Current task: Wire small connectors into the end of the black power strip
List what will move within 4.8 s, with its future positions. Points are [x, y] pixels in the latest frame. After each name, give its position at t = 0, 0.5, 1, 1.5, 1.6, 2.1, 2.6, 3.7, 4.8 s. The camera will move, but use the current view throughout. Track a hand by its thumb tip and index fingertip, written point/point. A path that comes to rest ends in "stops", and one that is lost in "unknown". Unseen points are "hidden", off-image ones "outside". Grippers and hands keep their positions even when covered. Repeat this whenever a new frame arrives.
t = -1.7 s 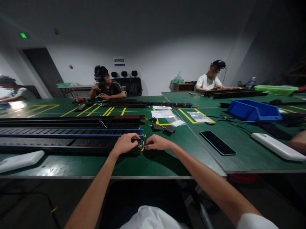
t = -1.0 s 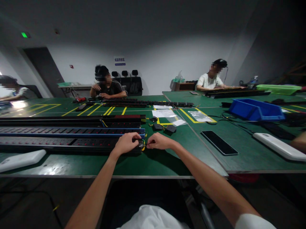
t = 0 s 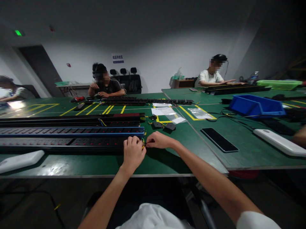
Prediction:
left hand: [143, 146]/[142, 147] [144, 146]/[142, 148] [144, 147]/[142, 148] [144, 147]/[143, 147] [144, 147]/[143, 147] [144, 147]/[143, 148] [143, 146]/[142, 148] [133, 138]/[135, 136] [136, 139]/[139, 138]
right hand: [148, 145]/[149, 147] [147, 146]/[150, 147] [147, 146]/[149, 147] [147, 147]/[148, 147] [145, 145]/[146, 146] [142, 143]/[146, 145] [142, 140]/[144, 142] [144, 135]/[146, 138] [144, 137]/[145, 139]

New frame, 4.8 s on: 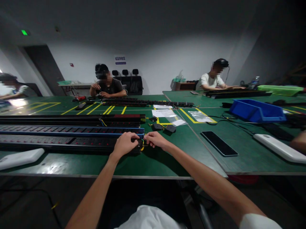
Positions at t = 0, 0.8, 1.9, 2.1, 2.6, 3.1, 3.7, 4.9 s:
small dark gray end cap: [171, 128] [171, 128] [171, 128] [171, 128] [170, 127] [181, 121] [185, 121] hidden
right hand: [144, 138]/[145, 141] [144, 138]/[145, 141] [143, 139]/[145, 142] [144, 137]/[145, 141] [166, 130]/[169, 122] [179, 122]/[184, 117] [183, 119]/[184, 118] [172, 129]/[173, 133]

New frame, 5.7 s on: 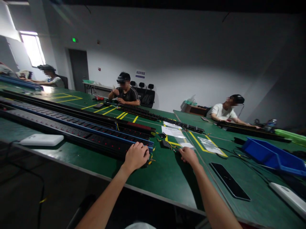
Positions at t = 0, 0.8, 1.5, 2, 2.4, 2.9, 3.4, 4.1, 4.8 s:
small dark gray end cap: hidden hidden [186, 148] [188, 148] [184, 149] [182, 150] [181, 150] [179, 151] [182, 149]
right hand: [180, 150]/[181, 155] [181, 147]/[182, 149] [185, 147]/[186, 146] [187, 146]/[188, 145] [183, 146]/[184, 147] [181, 146]/[182, 150] [180, 148]/[181, 150] stops

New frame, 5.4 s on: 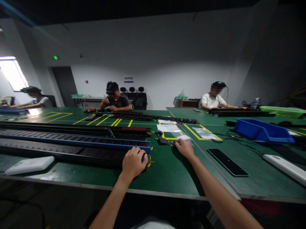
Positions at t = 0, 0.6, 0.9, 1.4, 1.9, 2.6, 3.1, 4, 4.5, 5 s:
right hand: [177, 143]/[177, 143] [177, 143]/[176, 143] [177, 142]/[176, 142] [177, 142]/[176, 142] [177, 142]/[176, 142] [214, 148]/[208, 144] [231, 162]/[225, 150] [234, 164]/[224, 152] [244, 159]/[237, 153] [246, 158]/[238, 155]

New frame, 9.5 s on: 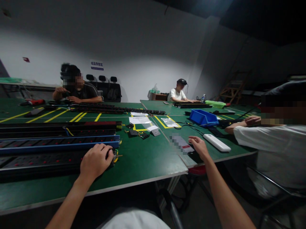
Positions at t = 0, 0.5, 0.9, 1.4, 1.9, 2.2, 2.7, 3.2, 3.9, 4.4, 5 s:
right hand: [189, 139]/[188, 138] [176, 142]/[184, 135] [176, 142]/[184, 135] [172, 139]/[178, 133] [146, 128]/[148, 131] [146, 134]/[148, 136] stops

